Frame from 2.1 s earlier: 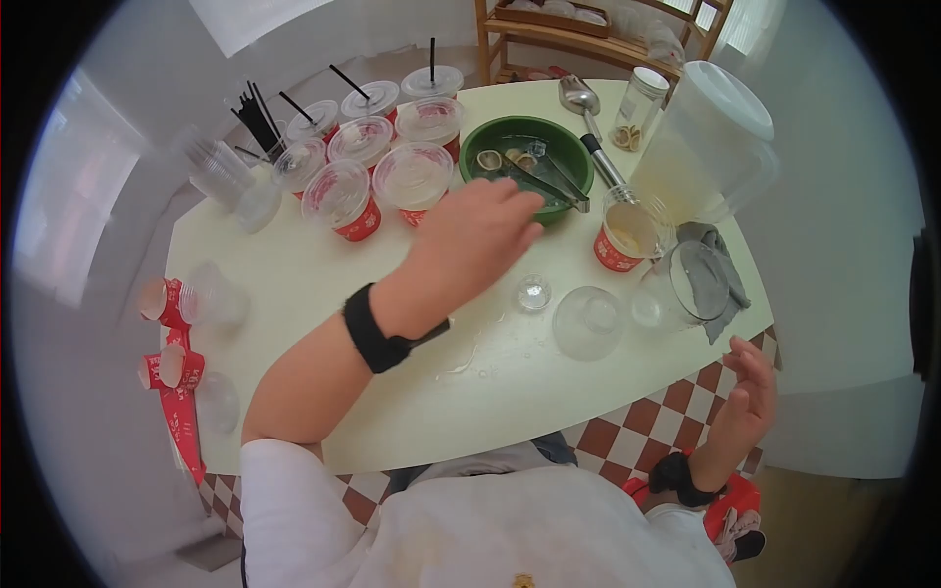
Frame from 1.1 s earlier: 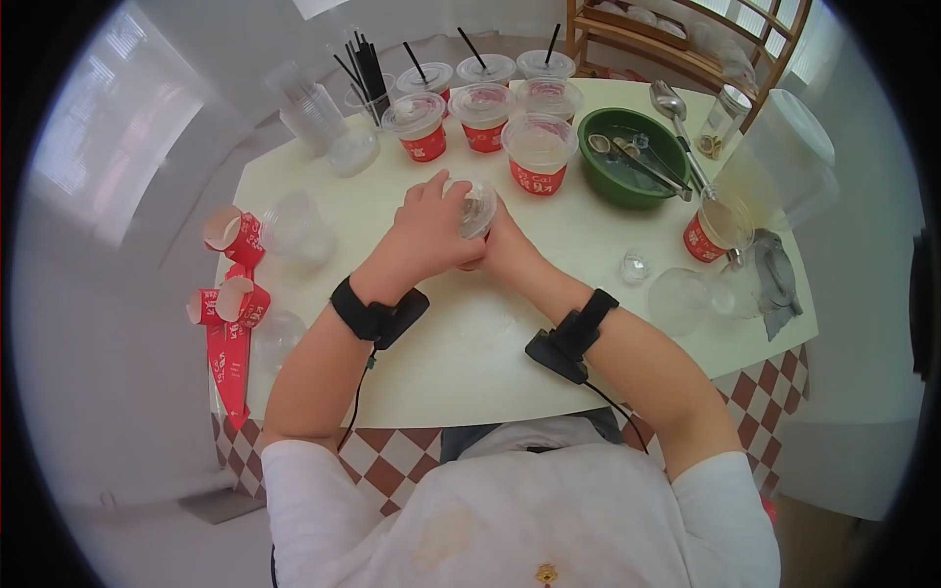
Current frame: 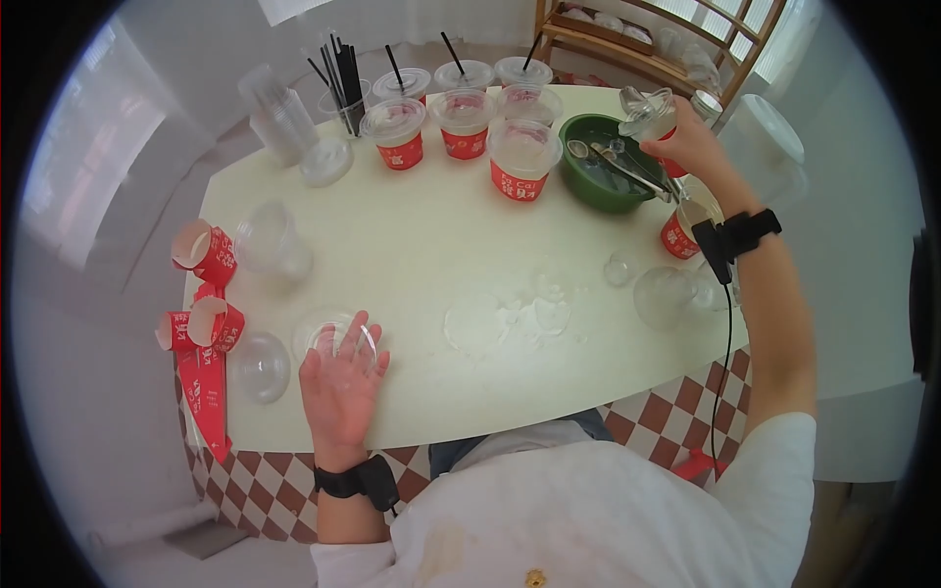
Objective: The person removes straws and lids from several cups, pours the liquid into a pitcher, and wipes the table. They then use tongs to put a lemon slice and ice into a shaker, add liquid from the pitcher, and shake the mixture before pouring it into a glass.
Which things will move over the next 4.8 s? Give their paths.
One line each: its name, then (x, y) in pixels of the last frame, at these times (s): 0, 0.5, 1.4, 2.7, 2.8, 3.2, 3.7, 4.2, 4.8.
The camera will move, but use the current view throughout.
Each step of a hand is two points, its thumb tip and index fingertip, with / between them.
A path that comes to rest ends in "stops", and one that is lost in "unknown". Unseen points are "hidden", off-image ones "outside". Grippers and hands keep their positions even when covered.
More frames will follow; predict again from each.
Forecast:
clear plastic cup: (656, 125) (641, 131) (548, 33) (237, 193) (248, 205) (268, 234) stops
clear plastic lid: (335, 347) (326, 356) (245, 373) (259, 366) stops
red paper cup sleeve: (672, 151) (644, 125) (572, 70) (205, 386) (191, 385) (198, 369) (201, 378) (199, 370) (199, 370)
clear plastic cup: (523, 159) (523, 159) (523, 159) (523, 159) (523, 159) (523, 159) (523, 159) (521, 158) (442, 279)
clear plastic lid: (525, 146) (525, 146) (525, 146) (525, 146) (525, 146) (525, 146) (525, 146) (523, 145) (433, 275)
left hand: (308, 349)/(333, 320) (294, 374)/(311, 339) (244, 384)/(216, 367) (214, 385)/(182, 396) (200, 383)/(173, 397) (208, 366)/(169, 367) (206, 388)/(162, 389) (238, 410)/(180, 394) (453, 319)/(433, 238)
right hand: (644, 144)/(668, 102) (646, 136)/(631, 109) (537, 66)/(558, 11) (214, 232)/(255, 137) (226, 244)/(256, 152) (278, 265)/(304, 188) (520, 190)/(568, 179) (487, 168)/(530, 133) (418, 329)/(433, 236)

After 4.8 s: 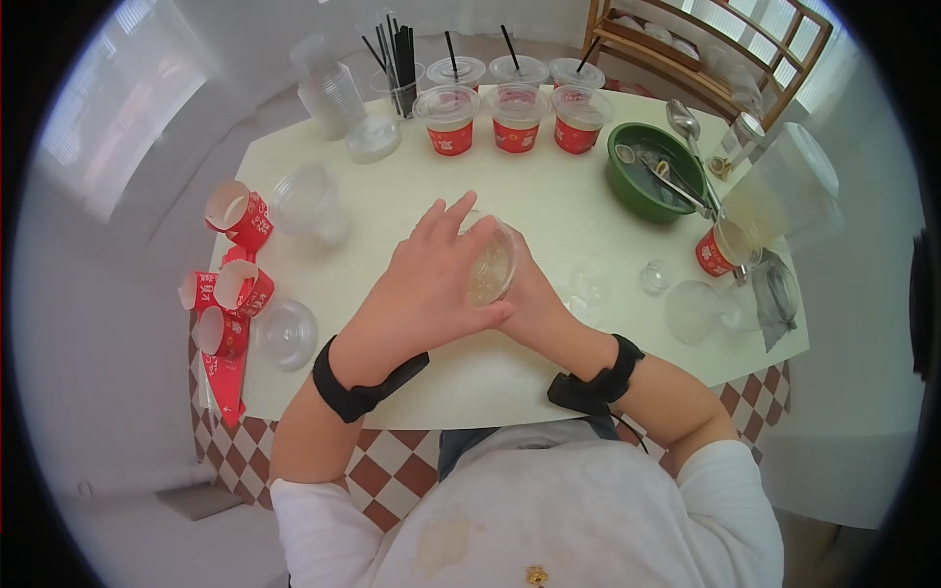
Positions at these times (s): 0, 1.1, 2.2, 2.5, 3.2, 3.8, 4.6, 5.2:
clear plastic cup: (490, 266) (692, 151) (621, 94) (421, 206) (300, 143) (307, 203) stops
clear plastic lid: (482, 260) (378, 334) (342, 334) (266, 328) (284, 332) stops
red paper cup sleeve: hidden (702, 184) (628, 127) (426, 240) (372, 281) (191, 283) (227, 282) (227, 282)
left hand: (496, 306)/(486, 224) (347, 333)/(365, 295) (305, 352)/(302, 318) (248, 331)/(229, 314) (377, 332)/(373, 311) (189, 312)/(187, 305) (336, 361)/(317, 337) (349, 384)/(332, 362)
right hand: (460, 312)/(483, 223) (685, 165)/(704, 121) (610, 100)/(626, 65) (405, 229)/(423, 162) (276, 184)/(319, 113) (305, 222)/(343, 137) (513, 147)/(552, 132) (495, 129)/(512, 105)

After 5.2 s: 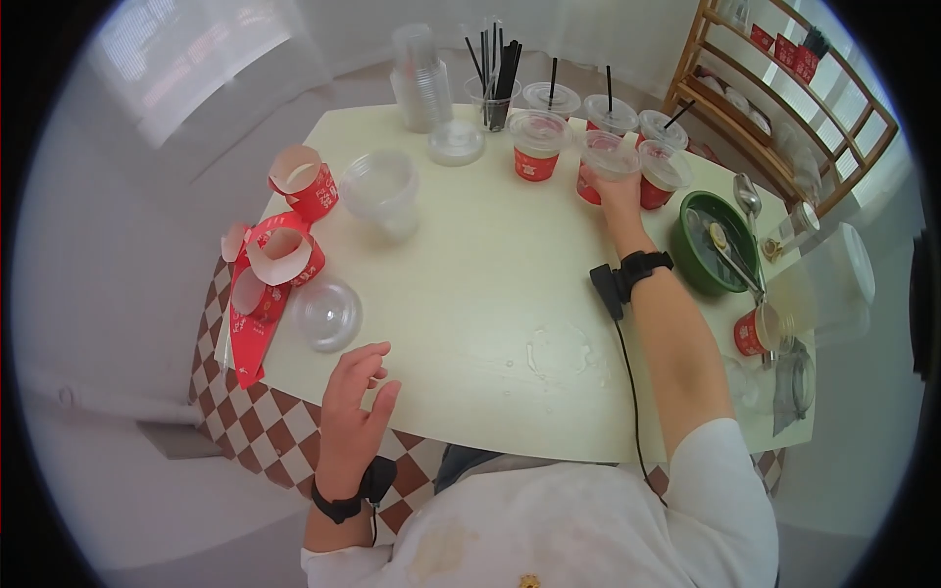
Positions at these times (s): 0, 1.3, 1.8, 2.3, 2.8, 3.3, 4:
clear plastic cup: (607, 166) (755, 257) (763, 247) (758, 222) (620, 217) (410, 314) (381, 263)
clear plastic lid: (610, 153) (457, 299) (397, 346) (366, 337) (323, 314) stops
red paper cup sleeve: (591, 185) (751, 288) (767, 264) (713, 260) (616, 255) (411, 350) (272, 344)
left hand: (395, 385)/(383, 360) (421, 319)/(467, 255) (342, 349)/(397, 308) (336, 353)/(320, 318) (302, 325)/(259, 303) (432, 379)/(371, 322) (295, 356)/(241, 358)
right hand: (582, 168)/(602, 149) (736, 276)/(759, 238) (757, 274)/(773, 226) (764, 224)/(754, 190) (612, 247)/(629, 182) (408, 330)/(431, 259) (424, 293)/(450, 232)

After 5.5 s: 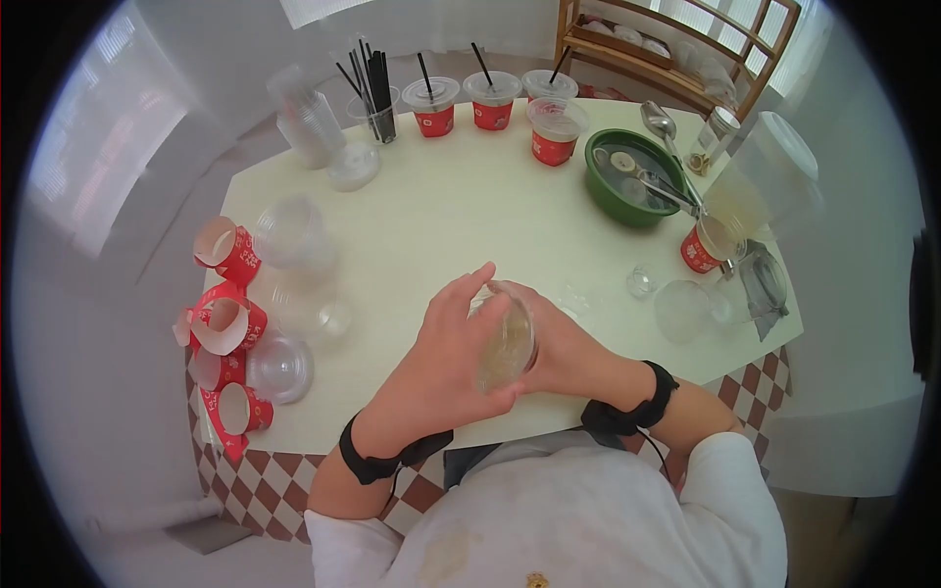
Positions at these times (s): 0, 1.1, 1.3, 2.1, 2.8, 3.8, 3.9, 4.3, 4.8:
clear plastic cup: (507, 341) (684, 157) (685, 165) (665, 132) (654, 112) (379, 344) (342, 283) (302, 295) (309, 302)
clear plastic lid: (497, 338) (350, 396) (348, 404) (350, 412) (236, 403) hidden hidden hidden hidden
red paper cup sleeve: hidden (693, 187) (699, 192) hidden hidden (386, 387) (367, 400) (271, 433) (215, 412)
left hand: (507, 388)/(508, 292) (333, 406)/(334, 347) (328, 424)/(330, 367) (269, 448)/(264, 413) (202, 420)/(187, 411) (418, 415)/(350, 363) (400, 424)/(332, 383) (301, 431)/(248, 439) (233, 406)/(192, 424)
right hand: (499, 391)/(493, 286) (668, 166)/(690, 119) (673, 178)/(691, 131) (668, 139)/(651, 119) (673, 133)/(657, 68) (385, 416)/(358, 276) (327, 364)/(330, 236) (313, 337)/(312, 237) (457, 186)/(497, 153)

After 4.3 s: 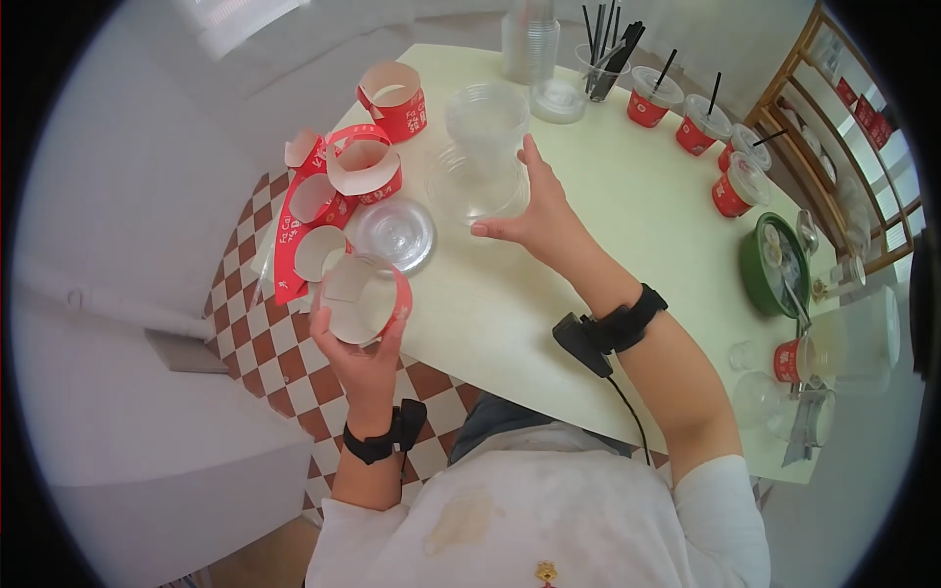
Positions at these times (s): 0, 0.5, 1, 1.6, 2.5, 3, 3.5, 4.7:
red paper cup sleeve: (365, 300) (300, 246) (312, 253) stops
clear plastic cup: (743, 185) (743, 185) (743, 186) (738, 184) (656, 354) (789, 310) (821, 279) (743, 206)
clear plastic lid: (751, 178) (751, 178) (750, 179) (743, 177) (663, 351) (615, 256) (538, 311) (464, 318)
red paper cup sleeve: (729, 198) (729, 198) (733, 198) (716, 191) (750, 268) (770, 349) (818, 312) (736, 245)
left hand: (401, 315)/(333, 293) (326, 250)/(261, 246) (331, 257)/(261, 246) (321, 300)/(241, 300) (639, 396)/(692, 332) (638, 309)/(625, 218) (564, 350)/(541, 269) (415, 322)/(433, 291)
right hand: (475, 230)/(524, 138) (667, 183)/(701, 177) (711, 182)/(753, 215) (719, 166)/(756, 194) (636, 394)/(667, 300) (774, 341)/(809, 275) (811, 292)/(840, 257) (728, 232)/(750, 173)

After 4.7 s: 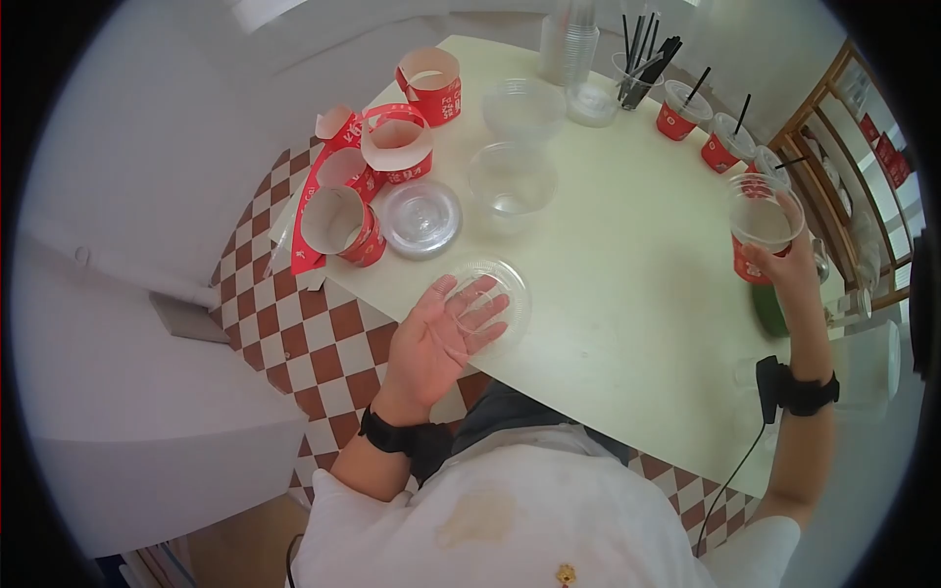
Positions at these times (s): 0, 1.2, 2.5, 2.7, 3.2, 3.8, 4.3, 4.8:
clear plastic cup: (763, 223) (556, 286) (514, 185) stops
clear plastic lid: (484, 303) (420, 219) stops
red paper cup sleeve: (753, 260) (537, 326) (455, 284) stops
metal tongs: (806, 329) (806, 329) (807, 327) (808, 327) (812, 304) (819, 282) (808, 282) (825, 296)
left hand: (437, 301)/(458, 272) (569, 354)/(512, 253) (463, 347)/(394, 310) (508, 369)/(482, 330) (546, 348)/(538, 336) (543, 347)/(541, 337) (542, 347)/(541, 337) (548, 352)/(545, 347)
right hand: (747, 246)/(772, 193) (558, 328)/(577, 241) (801, 272)/(816, 243) (807, 322)/(819, 319) (829, 328)/(836, 320) (839, 308)/(846, 290) (825, 305)/(830, 293) (846, 324)/(851, 319)

